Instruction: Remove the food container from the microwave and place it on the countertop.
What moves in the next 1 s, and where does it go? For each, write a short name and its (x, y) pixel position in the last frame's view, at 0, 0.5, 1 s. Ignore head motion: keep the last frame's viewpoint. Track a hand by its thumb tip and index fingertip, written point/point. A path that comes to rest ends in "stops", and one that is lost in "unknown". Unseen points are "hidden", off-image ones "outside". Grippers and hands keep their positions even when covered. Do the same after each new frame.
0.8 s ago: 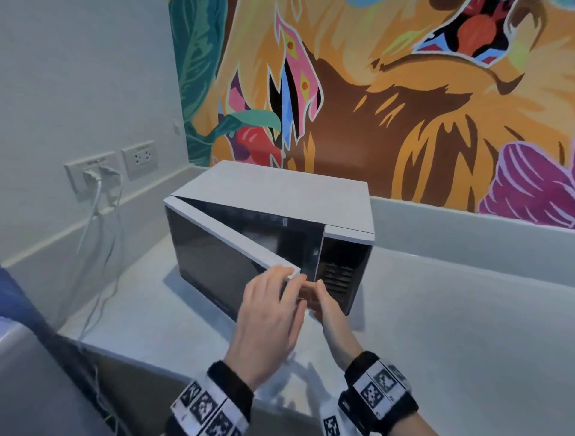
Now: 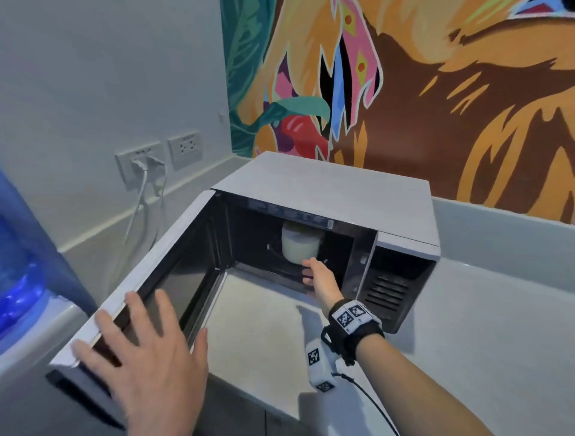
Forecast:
microwave door with dark glass: (160, 292) (179, 259) (179, 259)
left hand: (205, 344)/(163, 310) (289, 241)/(285, 246) (285, 249)/(288, 254)
right hand: (311, 259)/(300, 262) (318, 244)/(312, 242) (312, 256)/(303, 249)

